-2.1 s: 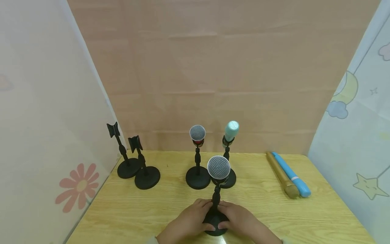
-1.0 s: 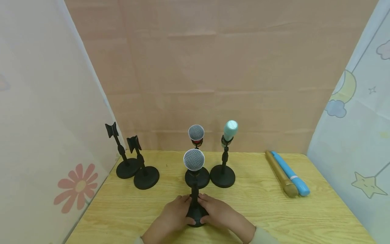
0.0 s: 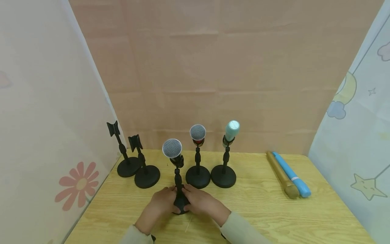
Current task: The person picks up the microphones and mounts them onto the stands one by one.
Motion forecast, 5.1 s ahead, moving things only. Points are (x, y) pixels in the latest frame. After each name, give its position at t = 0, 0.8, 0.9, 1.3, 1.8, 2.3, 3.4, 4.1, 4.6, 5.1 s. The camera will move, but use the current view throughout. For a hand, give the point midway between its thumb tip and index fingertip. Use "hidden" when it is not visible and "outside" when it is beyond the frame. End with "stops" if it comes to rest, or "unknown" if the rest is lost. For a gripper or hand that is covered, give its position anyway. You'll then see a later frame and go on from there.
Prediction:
black stand with silver-headed dark microphone: (178, 177) (171, 166) (171, 165) (170, 161) (170, 158) stops
left hand: (181, 203) (175, 191) (175, 189) (174, 185) (174, 179) (173, 177) (148, 184) (145, 179) (146, 177) (147, 175)
right hand: (184, 202) (178, 190) (177, 189) (176, 184) (176, 179) (178, 181) (231, 183) (263, 174) (284, 171) (285, 174)

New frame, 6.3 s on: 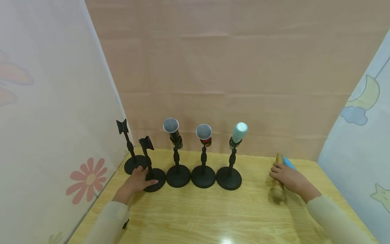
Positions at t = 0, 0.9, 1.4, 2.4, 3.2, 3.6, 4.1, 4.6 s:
black microphone stand: (149, 163) (152, 174) (158, 180) (176, 191) (193, 196) (202, 199) (208, 199) (215, 200)
gold microphone: hidden (266, 169) (263, 168) (257, 170) (254, 167) (249, 165) (246, 161) (243, 158)
left hand: (153, 178) (157, 191) (160, 198) (180, 211) (193, 218) (203, 221) (209, 222) (216, 224)

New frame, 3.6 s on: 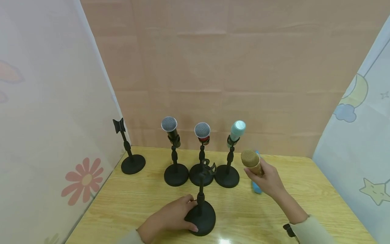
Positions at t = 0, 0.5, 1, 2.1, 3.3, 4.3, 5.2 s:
black microphone stand: (200, 197) (207, 197) (214, 198) (221, 199) stops
gold microphone: (252, 163) (251, 159) (246, 156) (235, 148) (228, 148) (228, 150) (227, 152)
left hand: (202, 219) (208, 220) (215, 222) (221, 221) stops
right hand: (252, 168) (250, 164) (242, 161) (228, 155) (221, 158) (219, 164) (217, 164)

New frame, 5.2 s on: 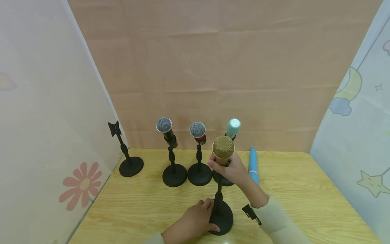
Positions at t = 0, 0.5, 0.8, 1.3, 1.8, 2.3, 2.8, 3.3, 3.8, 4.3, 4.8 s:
gold microphone: (223, 150) (223, 159) stops
left hand: (220, 220) (220, 220) (220, 219) (216, 215) (219, 202) (224, 204) (226, 203) stops
right hand: (213, 163) (212, 165) (212, 165) (234, 164) (230, 191) (223, 209) (222, 216) (224, 223) (224, 223) (222, 221) (222, 220)

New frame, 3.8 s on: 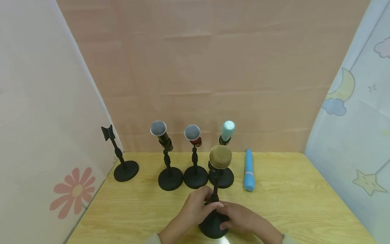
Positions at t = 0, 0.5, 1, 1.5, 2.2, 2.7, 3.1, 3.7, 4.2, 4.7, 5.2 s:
gold microphone: (220, 159) (220, 159) (220, 159) (220, 159) (221, 158) (220, 169) (219, 176) stops
left hand: (222, 205) (223, 203) (223, 202) (215, 186) (224, 162) (224, 172) (224, 180) (212, 192) (220, 202) stops

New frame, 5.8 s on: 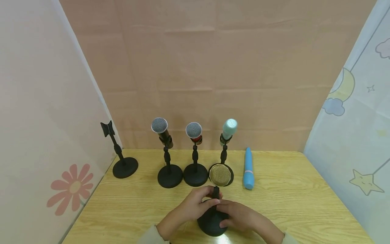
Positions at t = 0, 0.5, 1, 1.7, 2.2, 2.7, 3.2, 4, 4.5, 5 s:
black microphone stand: (216, 199) (216, 200) (215, 200) (215, 201) (215, 200) (215, 201) (215, 200) (219, 198) (221, 197) (223, 196)
gold microphone: (220, 175) (220, 175) (220, 175) (220, 175) (220, 175) (220, 175) (220, 175) (225, 173) (228, 171) (229, 170)
left hand: (224, 202) (223, 203) (222, 208) (216, 221) (215, 220) (216, 221) (216, 220) (218, 218) (220, 217) (222, 216)
right hand: (219, 223) (219, 223) (218, 221) (218, 221) (218, 221) (217, 220) (218, 219) (224, 213) (245, 186) (257, 172)

